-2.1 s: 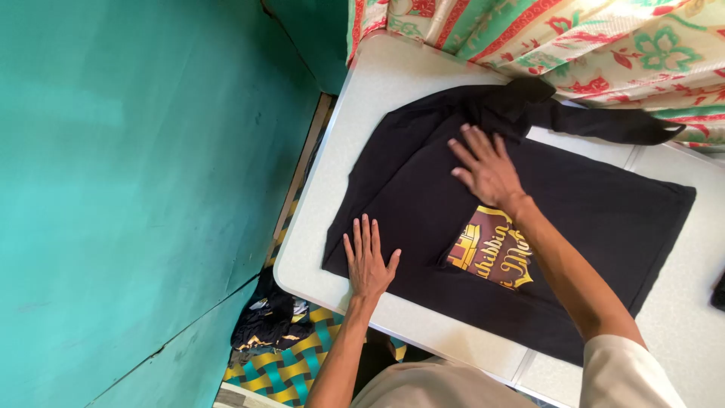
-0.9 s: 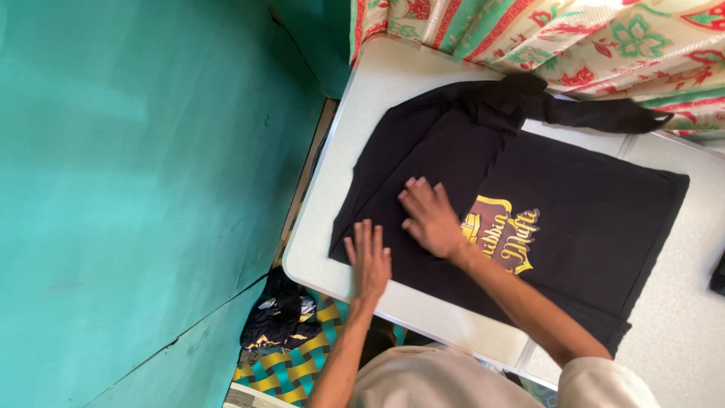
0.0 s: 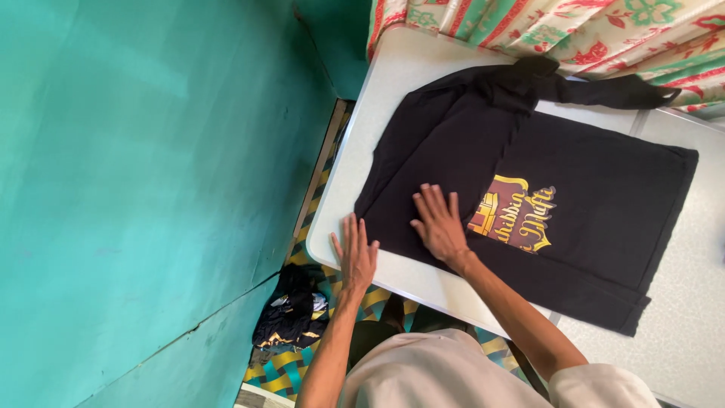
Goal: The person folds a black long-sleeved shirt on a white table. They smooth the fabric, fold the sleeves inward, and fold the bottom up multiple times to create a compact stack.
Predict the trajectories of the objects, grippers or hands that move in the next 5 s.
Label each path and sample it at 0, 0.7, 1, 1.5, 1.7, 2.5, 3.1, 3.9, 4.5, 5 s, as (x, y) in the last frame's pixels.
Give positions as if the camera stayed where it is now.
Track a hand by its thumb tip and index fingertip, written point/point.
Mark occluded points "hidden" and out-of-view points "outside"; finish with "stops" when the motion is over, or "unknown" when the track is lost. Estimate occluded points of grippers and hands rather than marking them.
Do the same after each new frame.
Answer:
black long-sleeved shirt with gold print: (523, 185) (524, 189) (523, 188) (522, 186) (521, 183) (522, 177) (518, 170) stops
left hand: (377, 240)/(363, 219) (362, 240)/(356, 242) (360, 239)/(354, 242) (355, 238)/(352, 240) (355, 238)/(351, 238) (412, 233)/(382, 209) (409, 232)/(379, 207) stops
right hand: (412, 222)/(415, 194) (376, 259)/(364, 237) (370, 261)/(359, 237) (372, 247)/(360, 226) (400, 213)/(389, 189) (435, 139)/(435, 109) (445, 151)/(443, 123) (420, 180)/(407, 158) (462, 93)/(459, 82) (475, 72)/(482, 71)

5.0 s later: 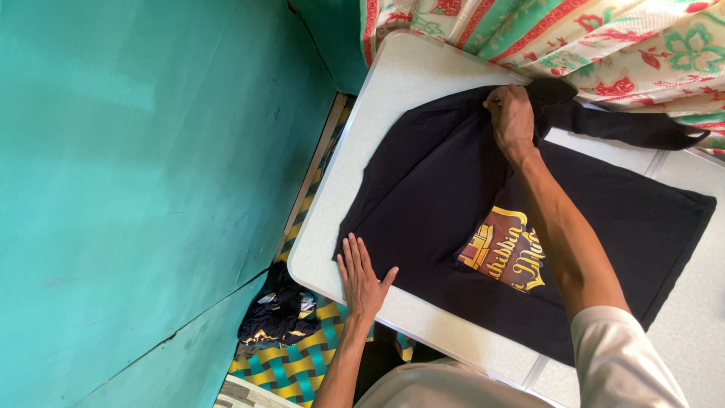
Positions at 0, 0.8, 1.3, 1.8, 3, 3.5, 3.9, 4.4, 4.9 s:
black long-sleeved shirt with gold print: (521, 218) (519, 218) (523, 219) (520, 218) (519, 217) (518, 216) (518, 218) (514, 222) (513, 234)
left hand: (398, 268)/(360, 240) (398, 268)/(360, 240) (399, 269)/(362, 240) (398, 269)/(360, 240) (399, 267)/(361, 240) (397, 267)/(359, 238) (395, 268)/(358, 239) (391, 271)/(356, 241) (379, 274)/(368, 245)
right hand: (483, 101)/(490, 102) (476, 104)/(478, 97) (425, 208)/(418, 179) (435, 171)/(436, 137) (449, 123)/(456, 110) (449, 156)/(448, 127) (443, 194)/(438, 165) (410, 243)/(409, 211) (393, 281)/(393, 257)

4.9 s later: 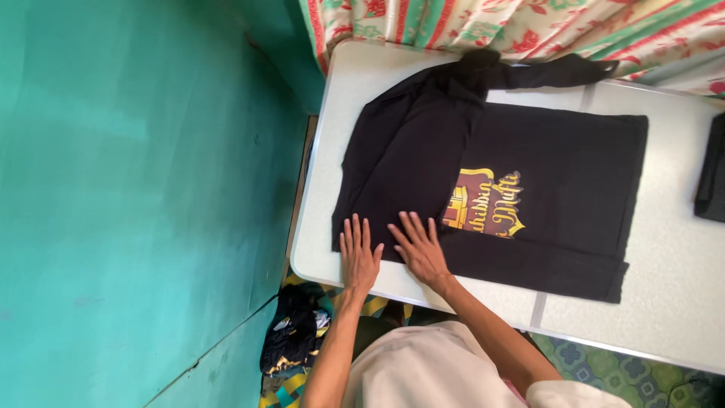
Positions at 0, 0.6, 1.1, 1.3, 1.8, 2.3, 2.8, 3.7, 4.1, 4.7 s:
black long-sleeved shirt with gold print: (489, 176) (493, 185) (492, 185) (495, 184) (502, 189) (506, 189) (512, 191) (508, 192) (510, 190) (516, 194)
left hand: (382, 244)/(365, 220) (419, 253)/(408, 222) (444, 256)/(451, 235) (472, 272)/(474, 241) (485, 273)/(484, 246) (469, 273)/(453, 247) (470, 273)/(453, 246) (473, 275)/(463, 253) (539, 284)/(537, 257) (546, 286)/(556, 265)
right hand: (395, 247)/(390, 225) (429, 248)/(441, 223) (492, 257)/(513, 235) (510, 266)/(525, 244) (589, 301)/(610, 289) (609, 311)/(615, 311) (615, 315)/(624, 318) (614, 311)/(619, 313) (625, 280)/(630, 281) (566, 285)/(577, 266)

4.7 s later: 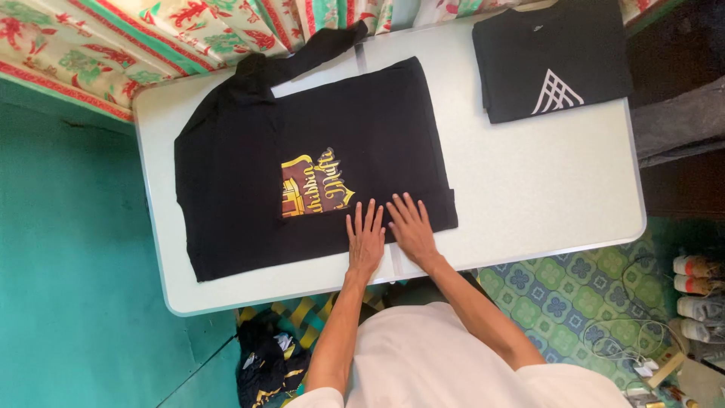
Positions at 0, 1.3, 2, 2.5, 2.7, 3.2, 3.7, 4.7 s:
black long-sleeved shirt with gold print: (310, 163) (304, 164) (295, 164) (294, 164) (298, 162) (296, 166) (304, 163) (315, 163)
left hand: (383, 229)/(382, 207) (356, 240)/(344, 217) (282, 250)/(270, 229) (283, 250)/(272, 224) (285, 250)/(274, 223) (292, 246)/(282, 220) (333, 239)/(323, 213) (393, 227)/(388, 206)
right hand: (390, 222)/(387, 201) (357, 235)/(349, 213) (285, 252)/(272, 237) (295, 246)/(286, 224) (347, 233)/(345, 209) (333, 231)/(330, 209) (340, 229)/(341, 207) (459, 223)/(473, 205)

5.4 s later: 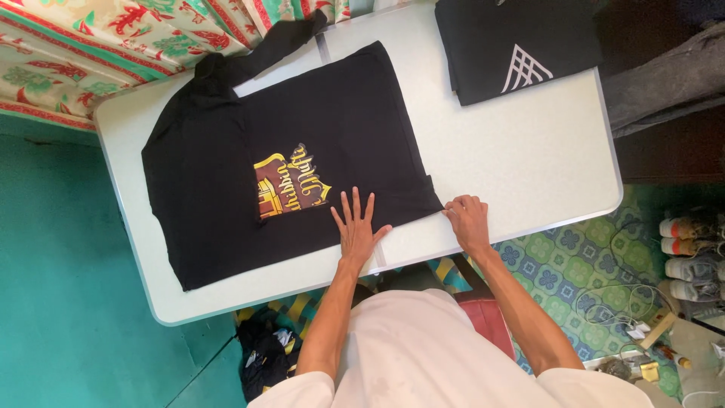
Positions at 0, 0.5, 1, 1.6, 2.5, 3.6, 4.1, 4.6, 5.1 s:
black long-sleeved shirt with gold print: (283, 161) (284, 163) (285, 160) (285, 161) (287, 161) (271, 167) (269, 168) (255, 171) (263, 170)
left hand: (392, 228)/(373, 195) (389, 215)/(380, 191) (393, 219)/(378, 189) (392, 220)/(378, 189) (383, 219)/(372, 194) (268, 257)/(236, 249) (210, 288)/(184, 278) (205, 275)/(180, 261) (203, 275)/(176, 259)
right hand: (443, 210)/(446, 209) (424, 201)/(424, 179) (401, 209)/(411, 180) (401, 202)/(398, 182) (406, 204)/(408, 179) (352, 226)/(347, 200) (330, 224)/(334, 198) (215, 276)/(199, 263) (344, 223)/(346, 199)

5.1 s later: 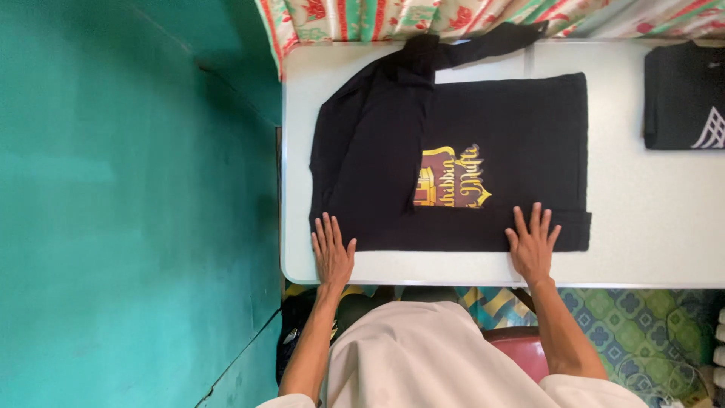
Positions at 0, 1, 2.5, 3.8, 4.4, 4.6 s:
black long-sleeved shirt with gold print: (451, 156) (455, 162) (466, 158) stops
left hand: (354, 240)/(334, 217) (440, 211)/(440, 206) (515, 214)/(513, 212) (493, 221)/(497, 216) (479, 234)/(467, 209) (516, 243)/(512, 217)
right hand: (508, 231)/(517, 208) (585, 221)/(587, 220) (577, 216)/(580, 217) (585, 216)/(590, 208) (569, 232)/(585, 209) (522, 238)/(526, 215)

